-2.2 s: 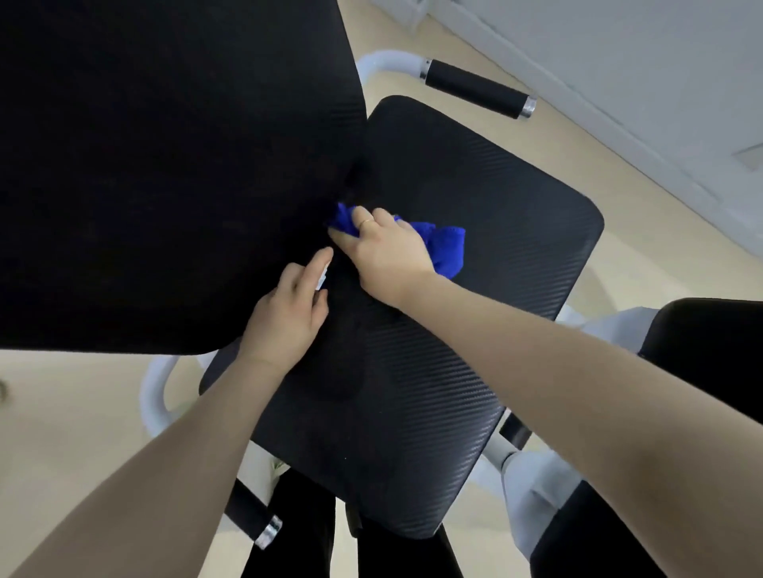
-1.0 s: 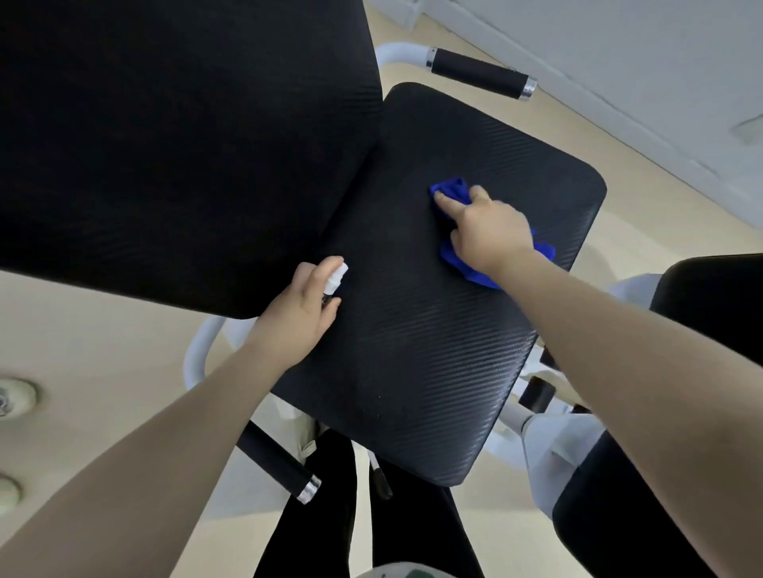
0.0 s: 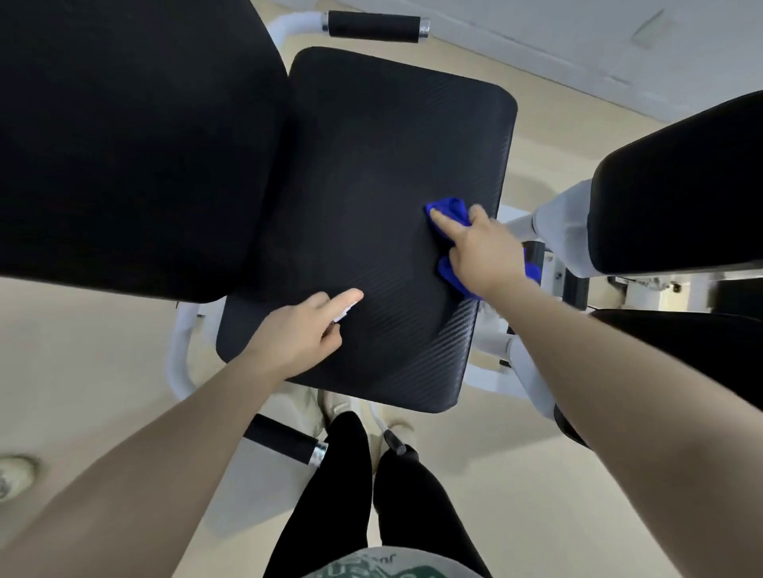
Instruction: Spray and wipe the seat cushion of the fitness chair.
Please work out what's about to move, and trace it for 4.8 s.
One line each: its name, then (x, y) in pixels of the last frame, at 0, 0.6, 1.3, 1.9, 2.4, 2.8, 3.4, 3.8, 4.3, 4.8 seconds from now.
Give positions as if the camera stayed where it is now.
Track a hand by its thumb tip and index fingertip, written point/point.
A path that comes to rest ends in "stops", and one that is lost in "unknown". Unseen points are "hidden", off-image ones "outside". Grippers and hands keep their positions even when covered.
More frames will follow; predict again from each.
blue cleaning cloth: (457, 244) (480, 331) (398, 308) (393, 315) (320, 293) (322, 312) (328, 337) (366, 344) (405, 357) (442, 366)
small clear spray bottle with white nozzle: (341, 313) (341, 323) (285, 325) (237, 327) (220, 333) (188, 340) (202, 347) (241, 339) (278, 345) (304, 351)
left hand: (336, 321)/(358, 285) (336, 335)/(342, 293) (274, 352)/(271, 314) (236, 336)/(218, 315) (224, 343)/(211, 325) (196, 342)/(187, 329) (210, 355)/(195, 333) (248, 348)/(234, 320) (284, 352)/(273, 329) (308, 361)/(299, 335)
right hand: (455, 244)/(434, 207) (435, 344)/(412, 308) (388, 279)/(367, 245) (338, 340)/(295, 330) (272, 296)/(235, 276) (255, 329)/(224, 309) (274, 364)/(240, 350) (309, 377)/(267, 359) (362, 381)/(317, 358) (394, 388)/(350, 357)

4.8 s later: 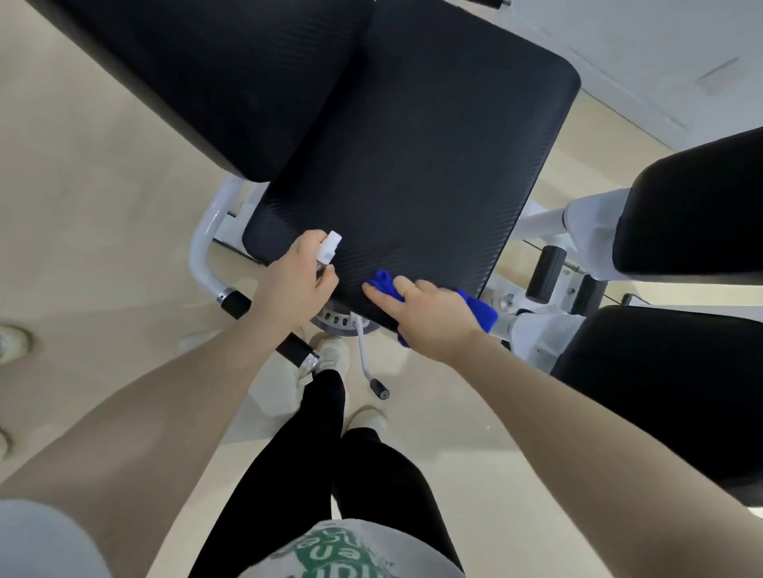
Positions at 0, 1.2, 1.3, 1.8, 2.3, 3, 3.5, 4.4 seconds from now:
blue cleaning cloth: (451, 303) (396, 301) (362, 277) (349, 344) (365, 414) (218, 321) (222, 318) (302, 375)
small clear spray bottle with white nozzle: (325, 254) (250, 291) (238, 285) hidden hidden (196, 306) (178, 318) (207, 319)
left hand: (328, 263)/(325, 238) (250, 302)/(255, 261) (237, 297)/(243, 257) (226, 352)/(233, 310) (260, 379)/(274, 335) (198, 319)/(188, 278) (183, 330)/(176, 297) (208, 331)/(206, 298)
right hand: (400, 314)/(366, 273) (334, 292)/(317, 254) (303, 266)/(290, 230) (331, 316)/(332, 298) (358, 376)/(358, 354) (224, 286)/(220, 261) (202, 304)/(229, 269) (281, 366)/(310, 358)

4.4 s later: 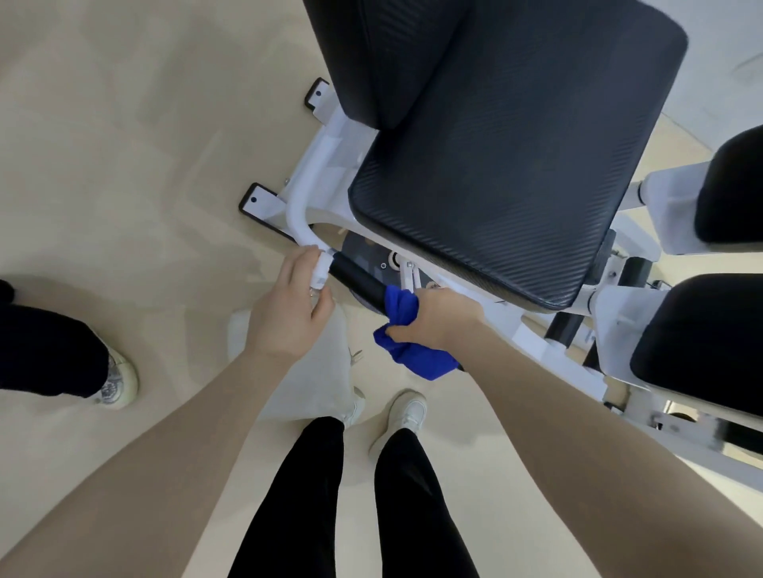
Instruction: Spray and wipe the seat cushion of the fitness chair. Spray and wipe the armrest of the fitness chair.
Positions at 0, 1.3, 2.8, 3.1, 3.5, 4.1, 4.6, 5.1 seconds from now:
blue cleaning cloth: (411, 338) (646, 10) outside outside outside outside outside outside
small clear spray bottle with white nozzle: (320, 275) outside outside outside outside stops
left hand: (322, 288)/(318, 253) outside outside outside outside stops
right hand: (389, 329)/(420, 321) outside outside outside outside outside outside outside

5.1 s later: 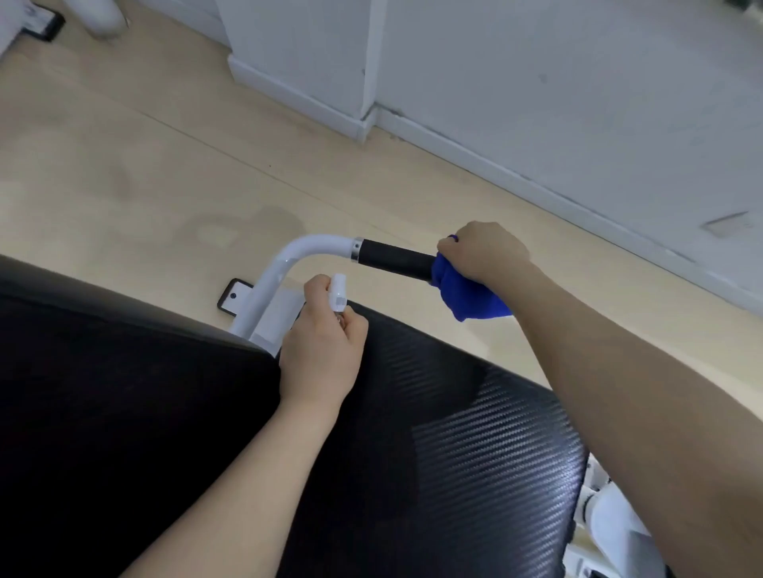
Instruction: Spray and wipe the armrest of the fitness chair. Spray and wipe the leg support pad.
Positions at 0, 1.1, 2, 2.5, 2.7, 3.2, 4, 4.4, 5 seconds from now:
blue cleaning cloth: (467, 291) outside outside outside outside outside outside outside outside
small clear spray bottle with white nozzle: (337, 299) (560, 562) outside outside outside outside outside outside outside
left hand: (341, 306)/(331, 283) (557, 571)/(598, 515) outside outside outside outside outside outside outside
right hand: (454, 242)/(459, 261) outside outside outside outside outside outside outside outside

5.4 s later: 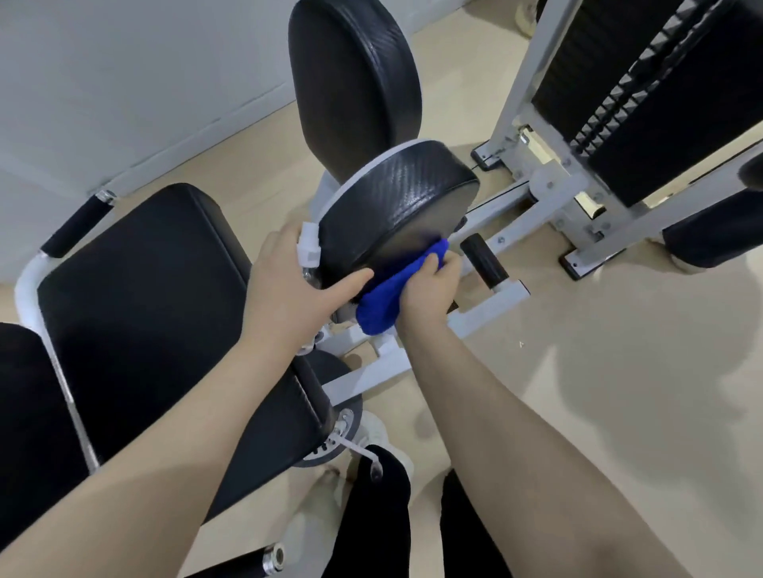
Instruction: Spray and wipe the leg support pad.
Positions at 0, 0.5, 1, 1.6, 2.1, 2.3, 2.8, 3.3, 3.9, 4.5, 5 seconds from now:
blue cleaning cloth: (393, 292) (422, 266) (433, 246) (421, 232) (419, 273) (390, 271) (369, 268) (393, 281) (472, 259) (447, 263) (495, 221)
small clear spray bottle with white nozzle: (310, 268) (310, 273) (310, 280) (310, 294) (308, 293) (300, 288) (303, 261) (296, 254) (308, 230) (336, 216) (371, 195)
black oval leg support pad: (396, 220) (390, 219) (384, 220) (375, 222) (387, 214) (390, 212) (410, 210) (410, 217) (419, 213) (428, 219) (428, 217)
left hand: (369, 266)/(328, 237) (366, 271)/(321, 238) (367, 276)/(320, 244) (365, 282)/(311, 247) (312, 240)/(332, 242) (317, 240)/(329, 235) (322, 215)/(330, 210) (319, 227)/(323, 223) (329, 197)/(336, 199) (363, 162)/(350, 192) (407, 145)/(378, 185)
right hand: (439, 265)/(431, 264) (442, 243)/(450, 221) (462, 223)/(459, 201) (410, 238)/(415, 202) (394, 295)/(379, 302) (352, 306)/(355, 307) (338, 309)/(342, 305) (370, 322)/(378, 312) (459, 285)/(462, 286) (427, 304)/(415, 305) (498, 271)/(507, 280)

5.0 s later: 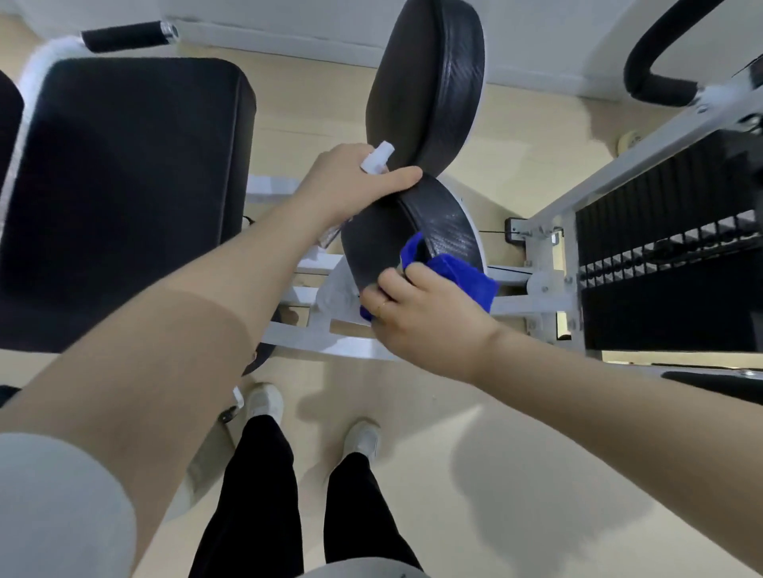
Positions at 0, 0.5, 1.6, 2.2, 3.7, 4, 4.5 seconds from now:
blue cleaning cloth: (447, 277) (408, 242) (450, 47) (445, 14) (402, 86) (371, 123) (389, 113)
small clear spray bottle with white nozzle: (361, 185) (331, 223) (368, 88) (365, 115) (288, 4) (286, 12) (287, 5)
black oval leg support pad: (411, 238) (408, 282) (423, 323) stops
black oval leg support pad: (426, 86) (426, 86) (411, 77) (400, 48) (372, 45) (373, 55) (372, 53)
left hand: (418, 167)/(371, 180) (370, 166)/(376, 183) (364, 94)/(374, 58) (329, 118)/(365, 84) (339, 25)/(298, 12) (336, 33)/(299, 16) (338, 9)/(303, 10)
right hand: (422, 316)/(424, 328) (380, 236)/(365, 234) (434, 23)/outside outside (417, 61)/(418, 61) (408, 95)/(393, 103) (404, 94)/(400, 88)

